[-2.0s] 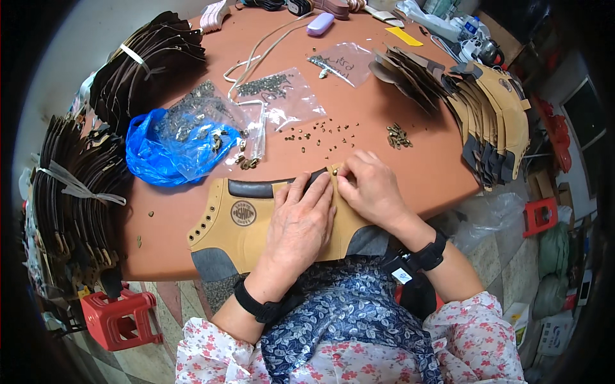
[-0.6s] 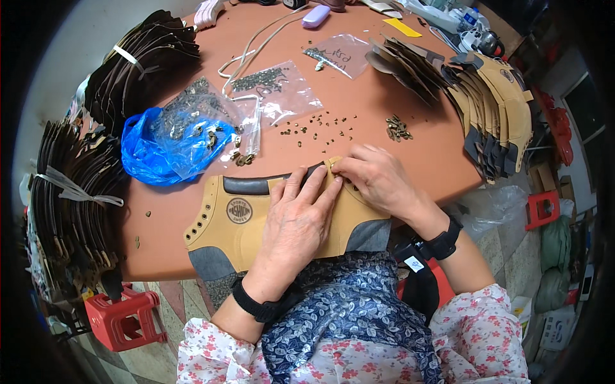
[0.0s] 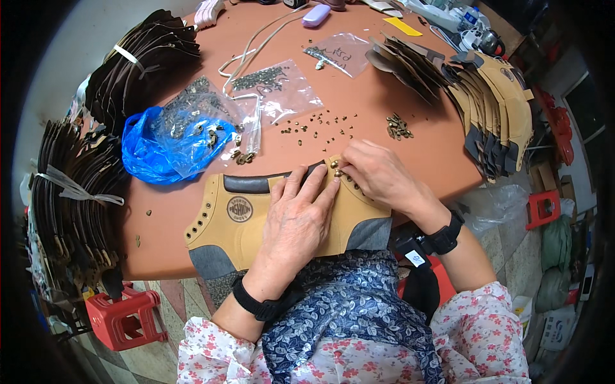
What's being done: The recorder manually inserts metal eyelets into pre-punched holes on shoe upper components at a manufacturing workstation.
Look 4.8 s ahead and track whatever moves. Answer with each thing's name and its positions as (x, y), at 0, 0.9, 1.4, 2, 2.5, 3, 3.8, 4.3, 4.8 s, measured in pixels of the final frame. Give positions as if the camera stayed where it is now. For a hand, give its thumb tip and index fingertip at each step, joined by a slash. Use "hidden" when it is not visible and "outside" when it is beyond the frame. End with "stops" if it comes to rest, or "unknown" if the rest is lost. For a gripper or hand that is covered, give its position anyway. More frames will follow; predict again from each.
small brass lace hook: (337, 173) (342, 173) (342, 174) (351, 162) (360, 158) (360, 163) (363, 178) (366, 182) (371, 175)
right hand: (346, 169)/(346, 163) (346, 167)/(346, 160) (347, 178)/(353, 169) (359, 164)/(363, 160) (369, 162)/(370, 157) (365, 166)/(367, 164) (365, 183)/(368, 179) (375, 184)/(380, 178) (379, 180)/(386, 174)

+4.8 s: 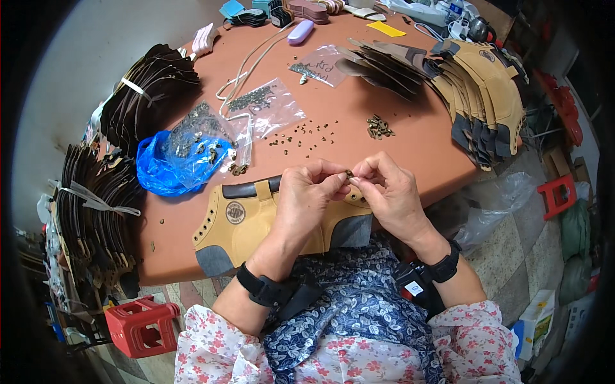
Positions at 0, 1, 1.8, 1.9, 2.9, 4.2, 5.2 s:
small brass lace hook: (349, 175) (369, 160) (338, 189) (339, 189) (328, 178) stops
left hand: (343, 173)/(345, 174) (334, 164)/(337, 161) (326, 225)/(317, 192) (327, 225)/(318, 192) (329, 222)/(320, 191) (327, 214)/(319, 178) (326, 210)/(320, 176)
right hand: (358, 178)/(362, 172) (372, 165)/(375, 158) (340, 188)/(341, 184) (342, 187)/(343, 183) (331, 176)/(331, 169) (378, 187)/(381, 183) (334, 170)/(333, 165)

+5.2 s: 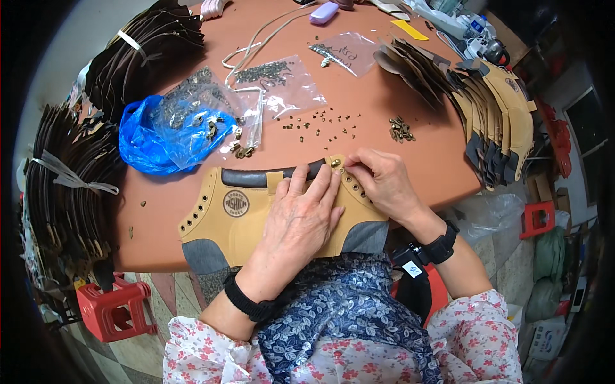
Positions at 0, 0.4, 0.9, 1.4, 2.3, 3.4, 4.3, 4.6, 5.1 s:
right hand: (349, 167)/(349, 161) (344, 167)/(347, 163) (348, 165)/(350, 162) (351, 166)/(350, 161) (346, 189)/(345, 170) (345, 175)/(355, 163) (340, 164)/(349, 155) (340, 166)/(347, 155) (347, 155)/(351, 145)

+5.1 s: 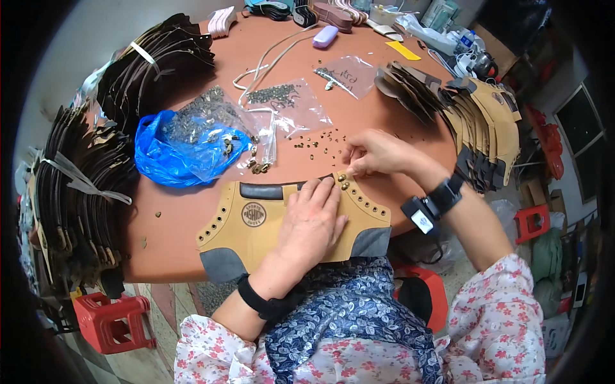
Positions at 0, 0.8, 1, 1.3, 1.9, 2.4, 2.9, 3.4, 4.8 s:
tan leather shoe upper: (293, 224) (295, 222) (296, 222) (295, 221) (293, 223) (296, 223) (293, 223) (294, 222) (312, 226)
left hand: (342, 217)/(338, 188) (327, 241)/(319, 209) (329, 243)/(320, 213) (328, 243)/(319, 212) (325, 242)/(317, 212) (324, 243)/(315, 213) (323, 241)/(315, 211) (324, 239)/(316, 210) (295, 246)/(275, 202)
right hand: (351, 171)/(354, 162) (344, 185)/(359, 181) (350, 188)/(361, 183) (359, 184)/(363, 181) (341, 177)/(342, 172) (342, 168)/(346, 165) (352, 172)/(354, 169) (344, 194)/(343, 172) (318, 217)/(311, 193)

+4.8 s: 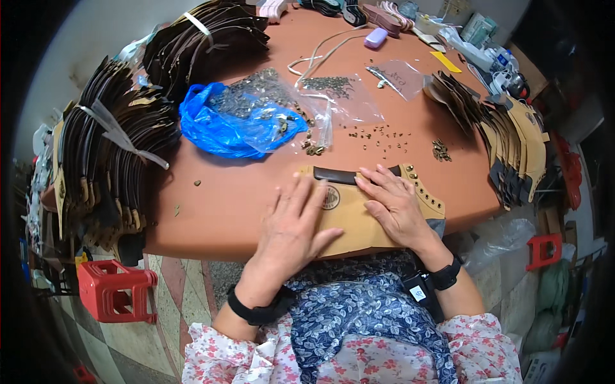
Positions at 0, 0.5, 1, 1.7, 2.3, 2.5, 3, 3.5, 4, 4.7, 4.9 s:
left hand: (337, 232)/(325, 186) (328, 223)/(310, 184) (323, 219)/(306, 186) (315, 221)/(302, 187) (303, 212)/(294, 183) (304, 213)/(292, 184) (304, 209)/(295, 181) (302, 209)/(293, 182) (303, 208)/(293, 180) (303, 208)/(292, 181) (313, 206)/(301, 177)
right hand: (363, 206)/(358, 182) (354, 207)/(350, 183) (318, 194)/(314, 178) (317, 237)/(314, 220) unknown

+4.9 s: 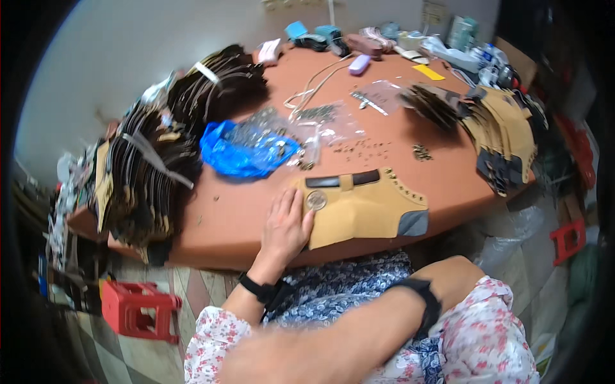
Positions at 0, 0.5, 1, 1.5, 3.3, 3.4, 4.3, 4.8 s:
handful of brass lace hooks: hidden hidden hidden hidden (291, 179) (288, 179) (282, 185) (277, 188)
left hand: (315, 212)/(303, 188) (315, 216)/(305, 189) (298, 172)/(301, 160) (288, 163)/(290, 158) (277, 183)/(281, 169) (275, 181)/(278, 166) (273, 184)/(277, 179) (268, 201)/(269, 191)
right hand: outside/(244, 376) (321, 209)/(311, 187) stops

